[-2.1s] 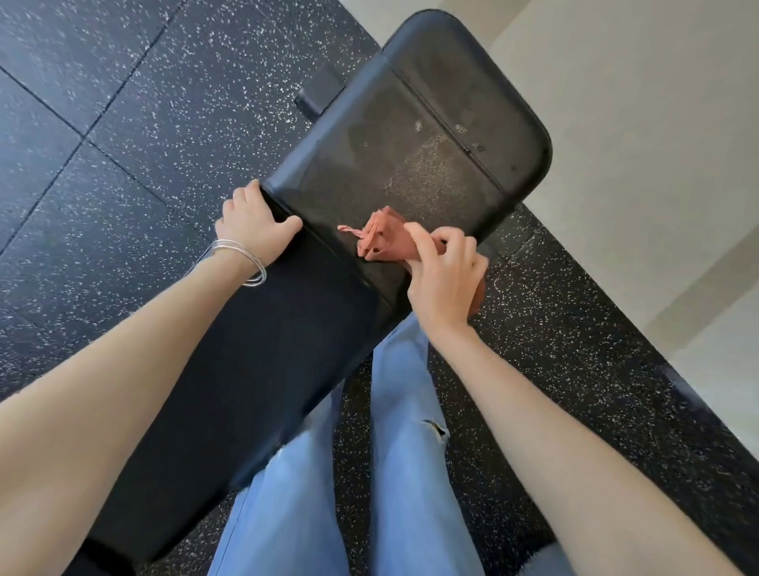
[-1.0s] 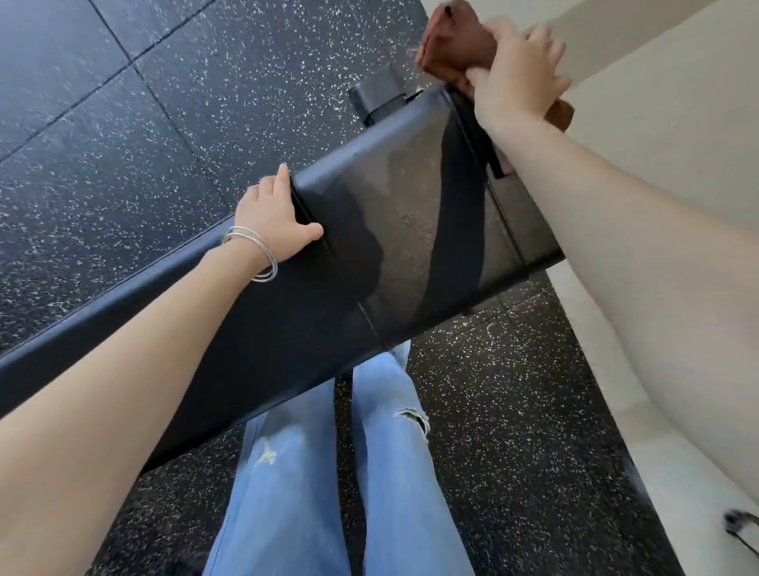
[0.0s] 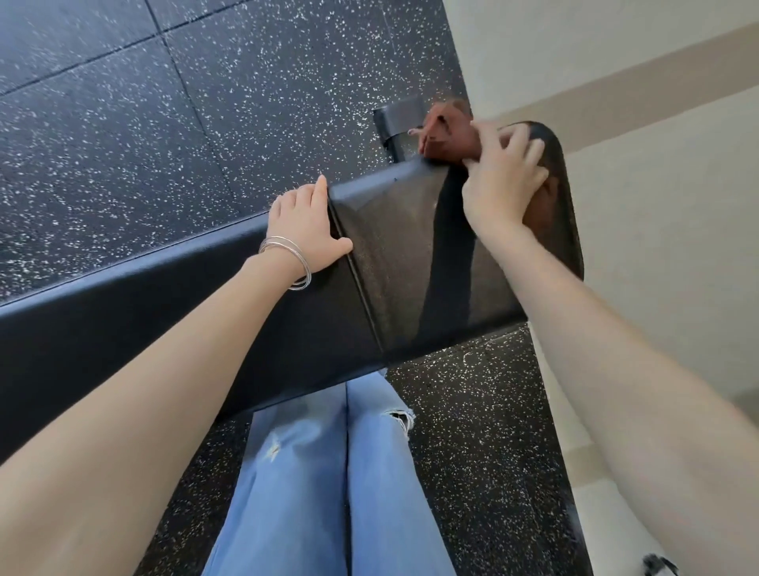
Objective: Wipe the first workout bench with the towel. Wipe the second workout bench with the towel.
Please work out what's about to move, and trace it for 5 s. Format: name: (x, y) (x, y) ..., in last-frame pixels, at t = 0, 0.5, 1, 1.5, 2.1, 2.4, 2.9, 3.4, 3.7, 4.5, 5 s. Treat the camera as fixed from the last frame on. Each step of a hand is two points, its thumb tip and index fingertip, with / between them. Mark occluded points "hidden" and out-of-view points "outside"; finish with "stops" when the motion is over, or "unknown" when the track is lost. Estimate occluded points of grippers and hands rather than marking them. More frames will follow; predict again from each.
reddish-pink towel: (472, 145) (450, 142) (369, 198) (342, 249) (399, 170) (394, 185) (435, 201) (446, 230) (435, 245) hidden hidden
left hand: (347, 236)/(318, 172) (318, 238)/(296, 183) (285, 246)/(266, 202) (280, 246)/(262, 201) (280, 245)/(256, 200) (285, 251)/(257, 199) (294, 256)/(259, 201) (299, 258)/(262, 198) (304, 269)/(278, 207) unknown
right hand: (474, 160)/(477, 127) (452, 154)/(465, 128) (388, 204)/(371, 169) (333, 265)/(343, 237) (385, 178)/(407, 153) (394, 196)/(403, 162) (429, 222)/(445, 191) (434, 242)/(454, 214) (425, 257)/(443, 225) unknown

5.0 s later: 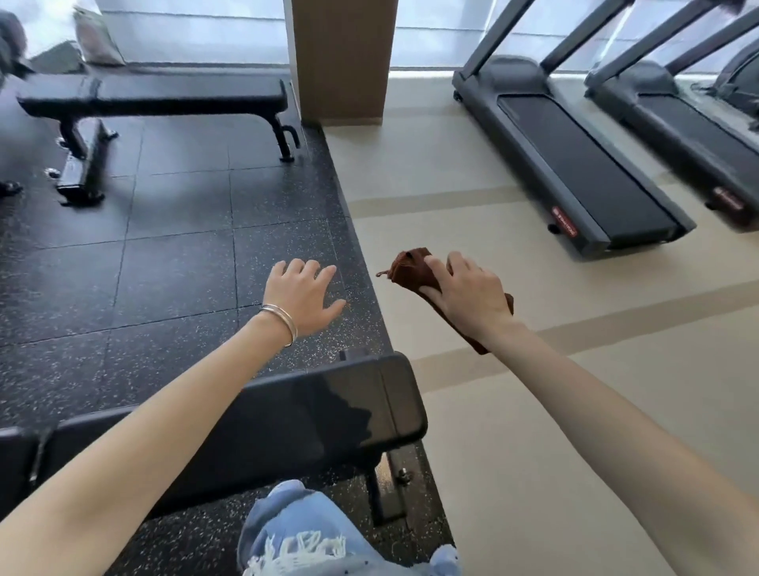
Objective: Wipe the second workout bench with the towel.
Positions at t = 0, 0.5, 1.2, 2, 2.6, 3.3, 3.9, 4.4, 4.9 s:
reddish-pink towel: (433, 281) (542, 312) (537, 254) (595, 148) (518, 79) (419, 25) (348, 11) outside outside
left hand: (343, 298)/(330, 266) (441, 340)/(413, 307) (431, 283)/(405, 253) (539, 188)/(514, 167) (465, 96)/(445, 76) (389, 41)/(370, 25) (319, 23)/(301, 12) (265, 1)/outside outside
right hand: (423, 286)/(434, 260) (536, 319)/(536, 287) (532, 256)/(530, 227) (594, 147)/(588, 129) (515, 76)/(510, 63) (416, 22)/(411, 14) (344, 9)/(340, 3) outside outside

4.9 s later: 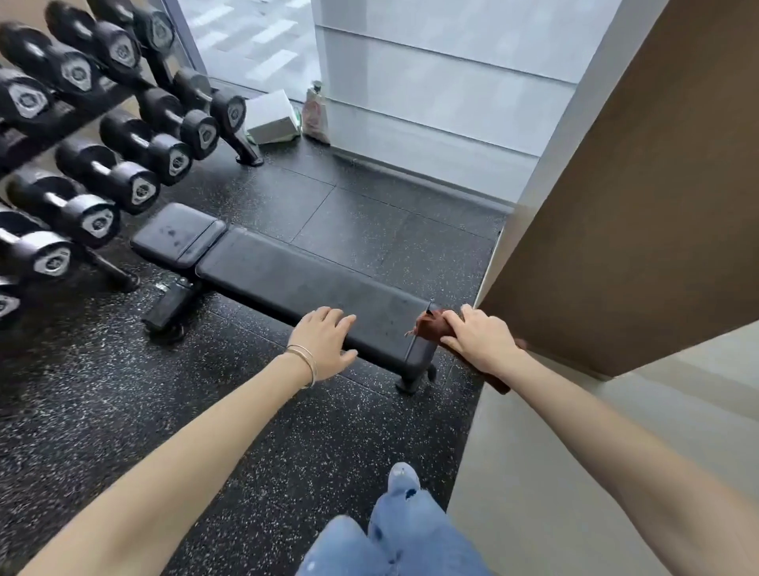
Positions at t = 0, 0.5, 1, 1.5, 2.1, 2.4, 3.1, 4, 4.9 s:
reddish-pink towel: (451, 335) (427, 299) (420, 302) (397, 326) (419, 305) (402, 330) (413, 352) (411, 337) (404, 307)
left hand: (358, 346)/(353, 310) (368, 306)/(371, 284) (371, 296)/(374, 278) (375, 298)/(376, 278) (375, 305)/(378, 279) (379, 305)/(380, 280) (381, 308)/(385, 281) (381, 308)/(385, 280) (365, 299)/(371, 274)
right hand: (438, 335)/(448, 315) (420, 300)/(433, 292) (415, 301)/(423, 297) (394, 332)/(397, 323) (413, 308)/(419, 302) (409, 335)/(402, 324) (411, 360)/(413, 348) (410, 343)/(412, 331) (402, 307)/(409, 300)

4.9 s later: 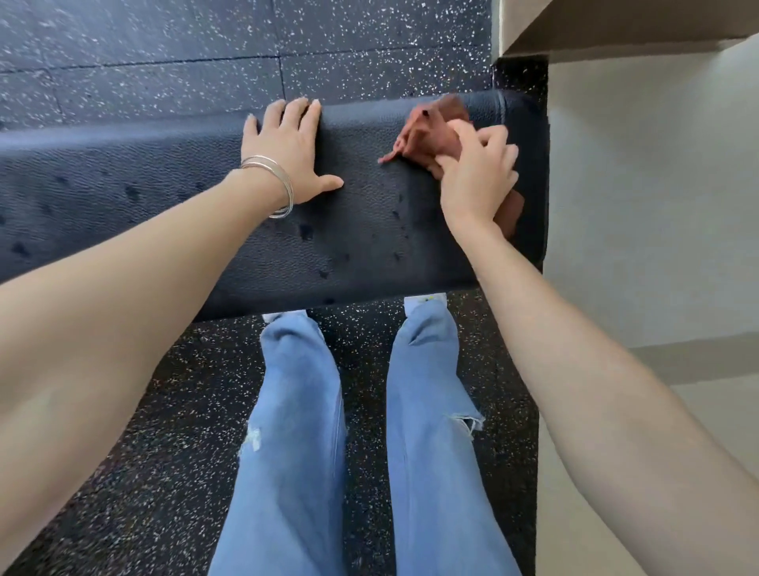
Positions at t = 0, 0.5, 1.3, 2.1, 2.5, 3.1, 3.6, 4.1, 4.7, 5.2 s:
reddish-pink towel: (448, 148) (398, 224) (372, 102) (258, 112) (418, 152) (417, 195) (303, 254) (371, 262) (338, 230) (317, 216)
left hand: (343, 177)/(314, 92) (322, 175)/(301, 94) (289, 175)/(261, 99) (212, 188)/(165, 105) (200, 186)/(172, 105) (209, 174)/(186, 103) (235, 183)/(216, 111) (235, 201)/(225, 132) (119, 173)/(107, 112) (94, 171)/(96, 116)
right hand: (445, 152)/(454, 121) (400, 236)/(397, 208) (359, 92)/(387, 85) (243, 107)/(269, 98) (412, 149)/(442, 132) (416, 208)/(436, 184) (298, 274)/(303, 241) (360, 282)/(380, 261) (329, 249)/(354, 231) (310, 227)/(340, 211)

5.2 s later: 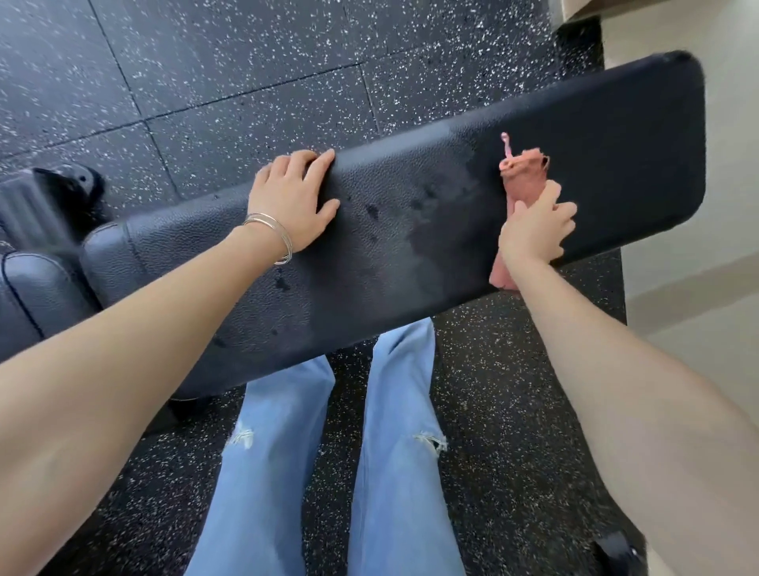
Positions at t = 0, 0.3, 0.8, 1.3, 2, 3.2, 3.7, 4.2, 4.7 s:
reddish-pink towel: (523, 200) (405, 212) (444, 133) (476, 123) (472, 200) (383, 268) (309, 252) (390, 220) (532, 171)
left hand: (336, 199)/(327, 148) (319, 202)/(303, 149) (298, 198)/(277, 158) (280, 204)/(257, 167) (234, 217)/(214, 180) (229, 241)/(201, 186) (209, 249)/(194, 191) (226, 242)/(199, 184) (318, 203)/(298, 153)
right hand: (521, 210)/(546, 190) (403, 234)/(411, 199) (441, 134)/(464, 128) (470, 109)/(500, 101) (470, 203)/(493, 190) (384, 275)/(403, 250) (302, 268)/(313, 238) (383, 233)/(402, 209) (525, 174)/(550, 164)

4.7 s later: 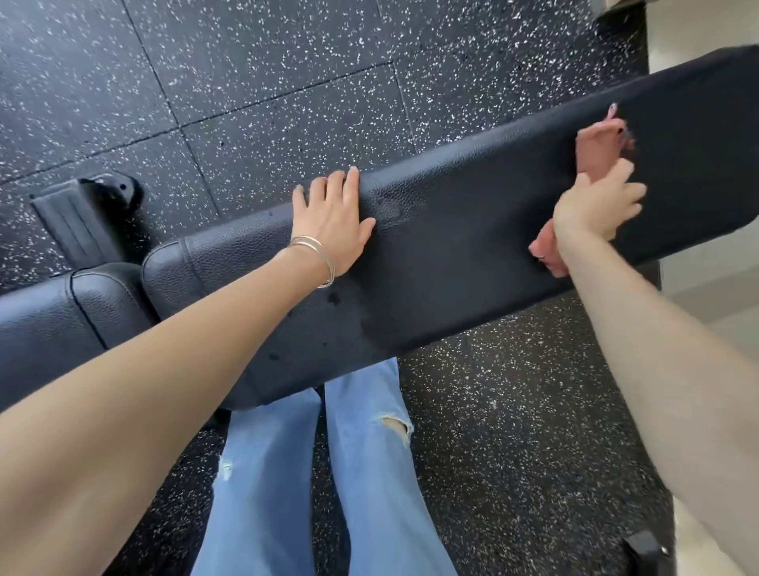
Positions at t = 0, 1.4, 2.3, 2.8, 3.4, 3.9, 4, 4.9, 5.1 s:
reddish-pink towel: (589, 178) (394, 169) (150, 254) (202, 265) (150, 244) (177, 338) (151, 293) (375, 268) (319, 312)
left hand: (370, 217)/(349, 166) (209, 271)/(179, 224) (136, 312)/(71, 258) (134, 310)/(71, 257) (129, 322)/(68, 267) (127, 322)/(68, 268) (126, 322)/(67, 268) (184, 304)/(135, 256) (195, 302)/(137, 254)
right hand: (582, 182)/(609, 171) (391, 175)/(413, 154) (145, 261)/(137, 222) (189, 280)/(205, 242) (142, 252)/(150, 214) (185, 352)/(167, 318) (153, 300)/(134, 262) (376, 277)/(395, 243) (312, 328)/(327, 297)

